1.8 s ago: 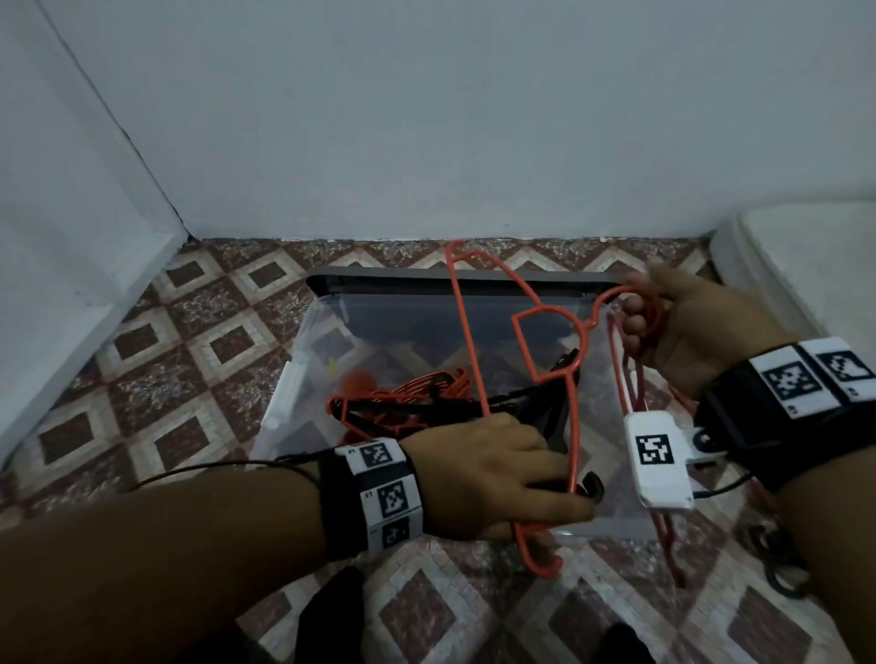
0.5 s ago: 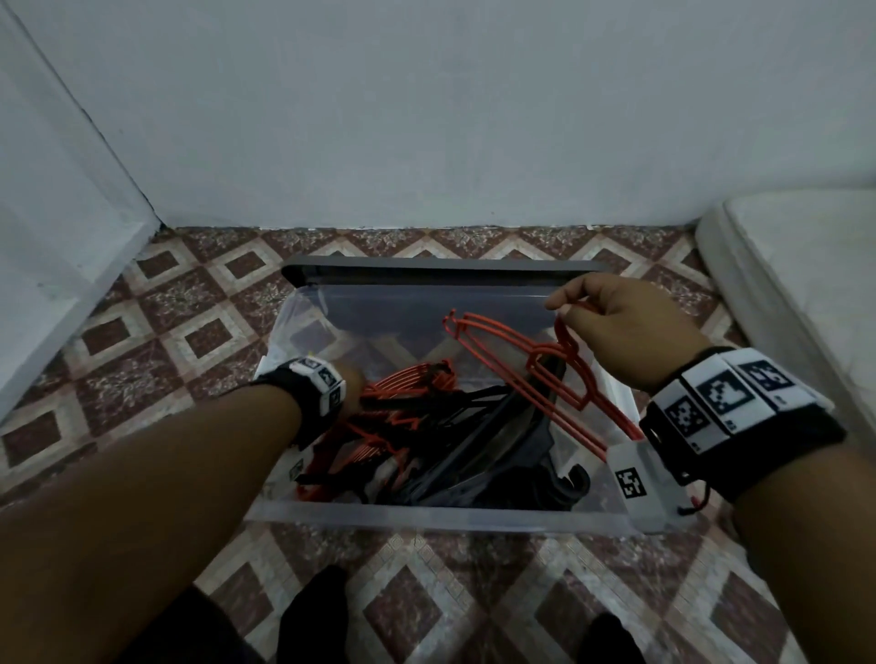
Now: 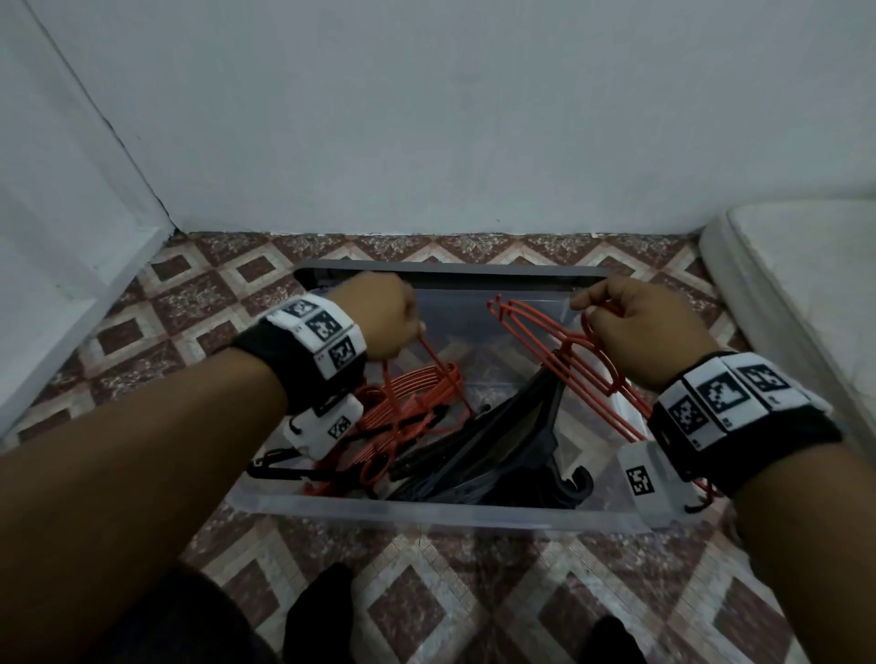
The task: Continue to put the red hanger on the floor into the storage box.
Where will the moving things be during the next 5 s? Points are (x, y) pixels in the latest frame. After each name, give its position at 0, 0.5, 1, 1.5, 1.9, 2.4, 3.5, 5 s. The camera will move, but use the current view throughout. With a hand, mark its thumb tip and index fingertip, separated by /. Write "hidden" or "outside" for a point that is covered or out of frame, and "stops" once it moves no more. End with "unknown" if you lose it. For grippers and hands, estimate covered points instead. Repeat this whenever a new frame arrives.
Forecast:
bunch of red hangers: (578, 367) (562, 349) (580, 360) (583, 348) (621, 347) (532, 376) (422, 326) (391, 421)
red hanger: (411, 397) (440, 320) (426, 300) (487, 198) (522, 237) hidden hidden hidden
left hand: (423, 318)/(403, 328) (321, 171)/(343, 226) (327, 225)/(345, 234) (323, 167)/(351, 168) (418, 345)/(430, 318) (485, 362)/(491, 267) (383, 318)/(368, 336) (351, 420)/(347, 415)
right hand: (592, 306)/(574, 308) (591, 297)/(560, 301) (614, 308)/(587, 299) (609, 256)/(583, 274) (641, 236)/(633, 220) (532, 259)/(510, 264) (500, 306)/(498, 303) (526, 234)/(541, 221)

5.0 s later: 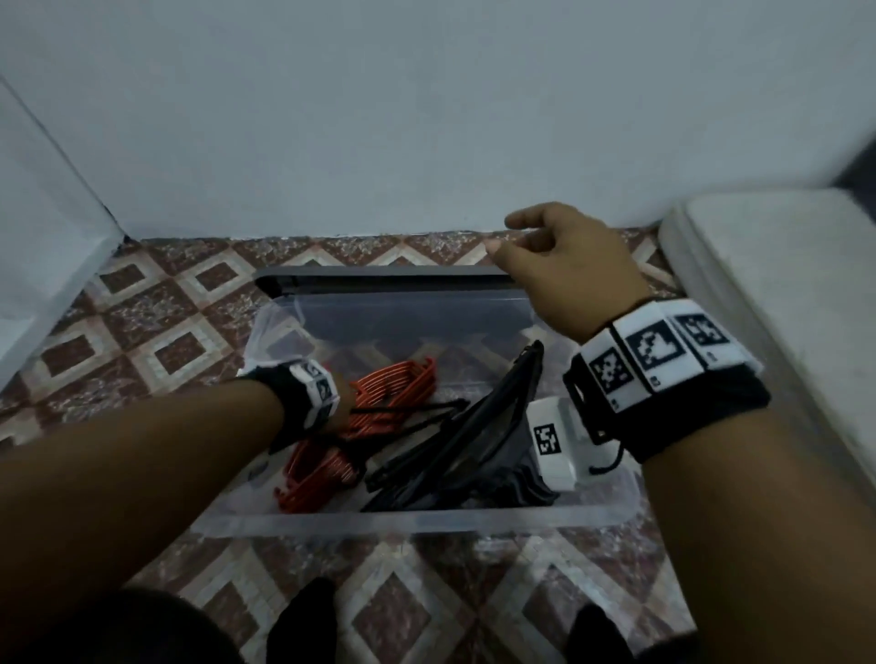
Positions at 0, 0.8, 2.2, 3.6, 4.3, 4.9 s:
bunch of black hangers: hidden (523, 232) (512, 332) (529, 335) (510, 330) (511, 335)
black hanger: hidden hidden (381, 367) (410, 351) (458, 304) (390, 374)
left hand: (323, 433)/(319, 427) (445, 306)/(439, 326) (393, 303)/(416, 296) (447, 266)/(434, 267) (358, 332)/(356, 333) (364, 263)/(390, 249)
right hand: (491, 238)/(506, 223) (593, 245)/(580, 234) (558, 275)/(525, 261) (532, 282)/(514, 268) (522, 242)/(503, 240) (538, 272)/(506, 262)

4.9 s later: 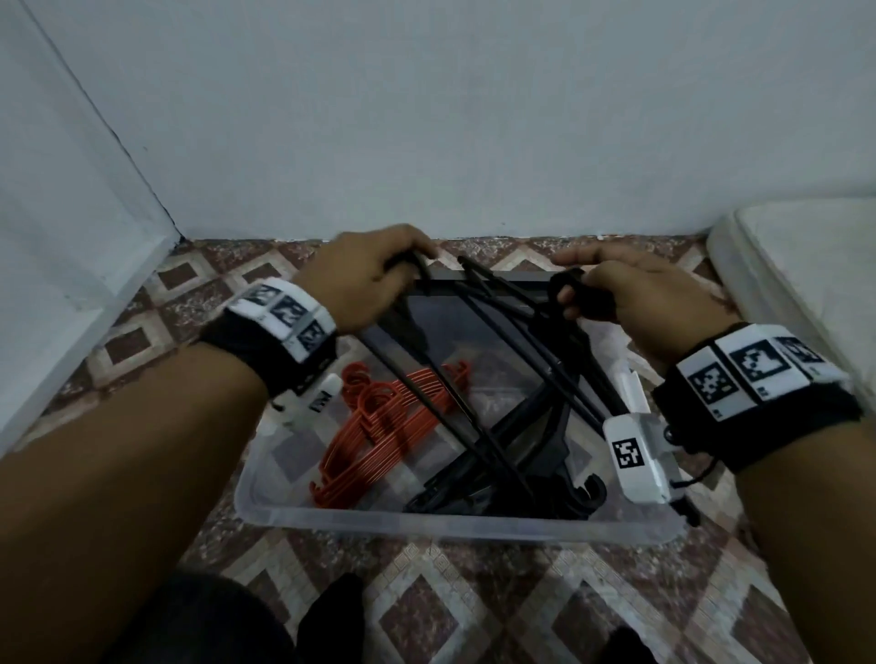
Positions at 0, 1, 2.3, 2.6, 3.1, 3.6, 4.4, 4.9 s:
bunch of black hangers: (554, 342) (578, 356) (571, 363) (538, 395) (549, 372) (524, 339) (505, 418) (514, 415)
black hanger: hidden (455, 412) (409, 328) (489, 404) hidden hidden hidden hidden
left hand: (410, 266)/(436, 253) (420, 384)/(411, 382) (349, 234)/(380, 231) (503, 321)/(509, 291) (472, 354)/(469, 338) (463, 354)/(464, 345) (487, 420)/(473, 423) (484, 460)/(469, 443)
right hand: (585, 280)/(553, 269) (584, 285)/(574, 277) (589, 316)/(560, 287) (502, 344)/(500, 310) (588, 302)/(545, 272) (493, 302)/(492, 347) (526, 402)/(508, 410) (548, 376)/(558, 380)

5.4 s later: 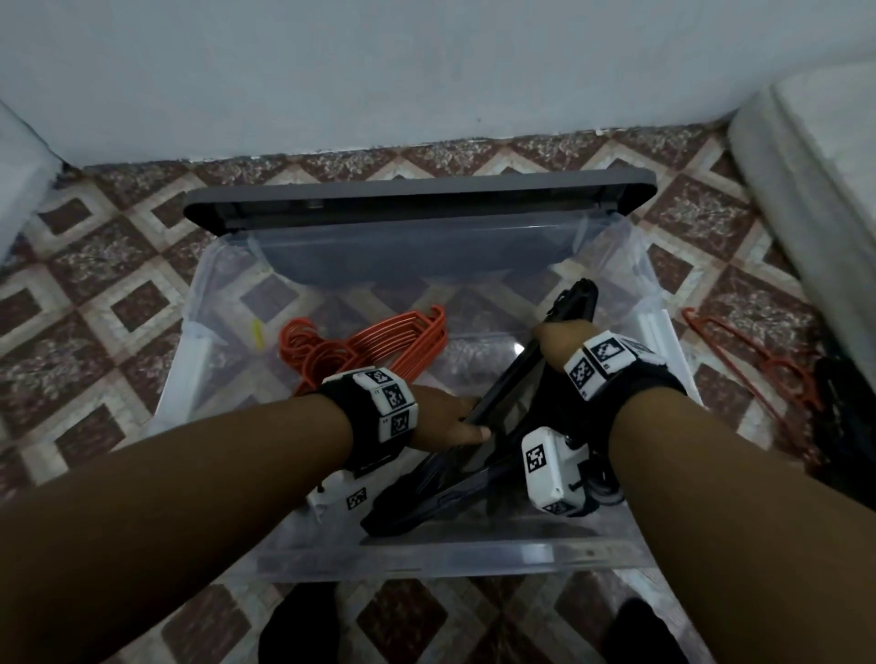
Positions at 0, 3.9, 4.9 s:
bundle of black and red hangers: (821, 404) (756, 468) outside
left hand: (489, 428)/(488, 399) (785, 504)/(751, 500) (622, 38)/outside
right hand: (537, 335)/(538, 339) (789, 504)/(785, 510) (677, 34)/(653, 24)

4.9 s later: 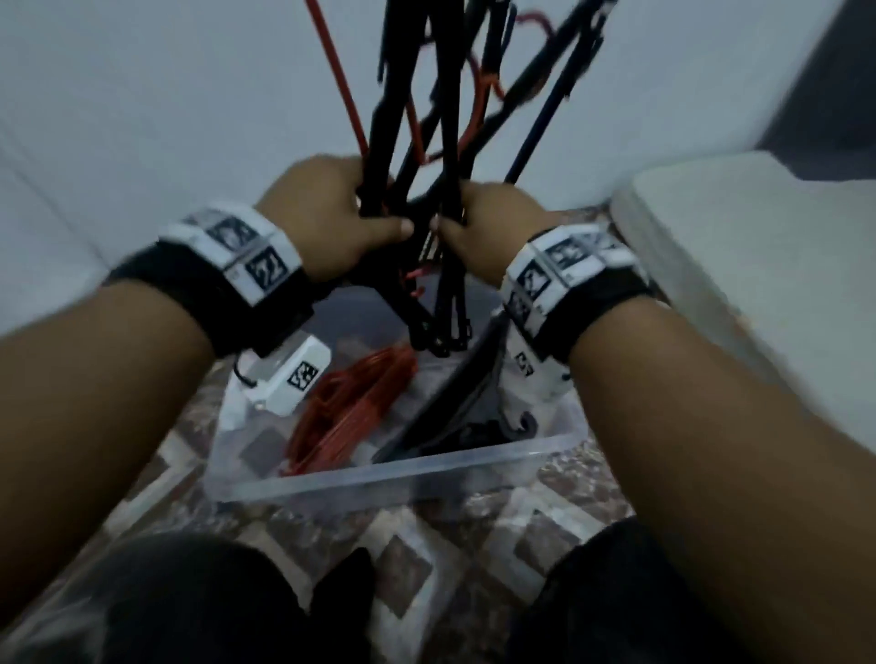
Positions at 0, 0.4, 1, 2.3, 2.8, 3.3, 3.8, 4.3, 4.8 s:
bundle of black and red hangers: (438, 151) (375, 292) (371, 353) hidden hidden hidden hidden hidden hidden
black hanger: hidden hidden hidden (351, 311) (435, 310) (466, 304) (472, 295) (429, 281) (393, 294)
black hanger: hidden hidden hidden (301, 446) (301, 446) (318, 445) (326, 308) (321, 325) (321, 298)
left hand: (411, 220)/(395, 201) (365, 351)/(353, 339) (380, 340)/(372, 337) (333, 271)/(337, 282) (308, 422)/(283, 417) (273, 444)/(273, 432) (250, 245)/(246, 253) (200, 324)/(211, 331) (228, 327)/(243, 335)
right hand: (434, 212)/(442, 203) (368, 332)/(379, 341) (388, 359)/(383, 354) (417, 275)/(439, 299) (418, 252)/(413, 250) (457, 240)/(446, 238) (467, 236)/(447, 231) (457, 236)/(428, 228) (381, 259)/(374, 252)

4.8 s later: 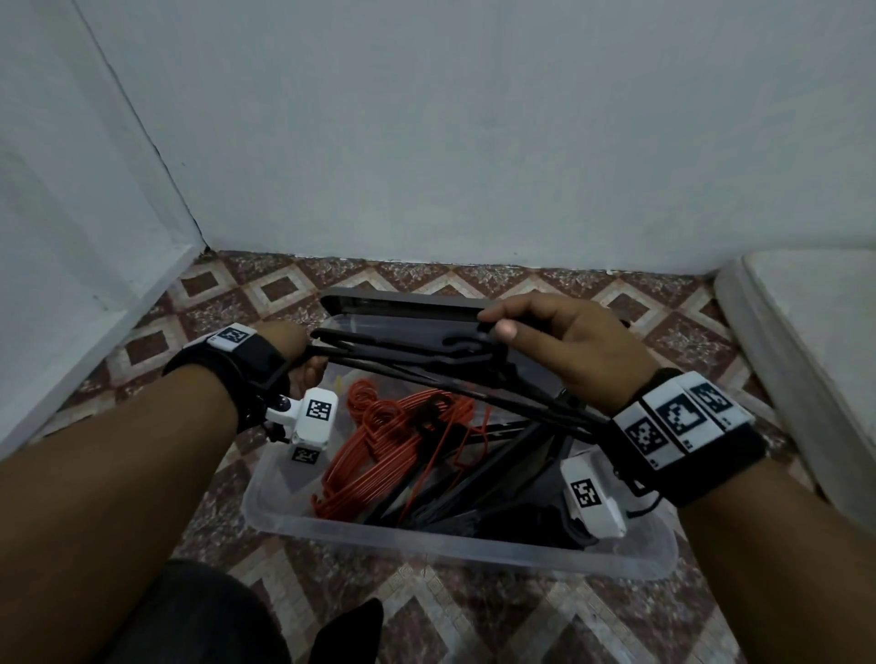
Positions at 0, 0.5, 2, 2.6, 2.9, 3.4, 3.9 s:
black hanger: (500, 372) (506, 370) (534, 450) (579, 394) (589, 387) (601, 380) (559, 413)
black hanger: (418, 359) (480, 365) (510, 483) hidden hidden hidden hidden
black hanger: hidden hidden hidden (431, 452) (438, 440) (445, 411) (528, 416)
left hand: (303, 345)/(316, 359) (481, 311)/(477, 300) (469, 345)/(484, 343) (418, 425)/(421, 424) (454, 417)/(434, 421) (471, 342)/(484, 348) (531, 340)/(529, 329)
right hand: (495, 332)/(486, 318) (502, 317)/(499, 316) (525, 352)/(512, 340) (571, 342)/(576, 344) (582, 322)/(587, 335) (601, 316)/(587, 322) (539, 342)/(533, 318)

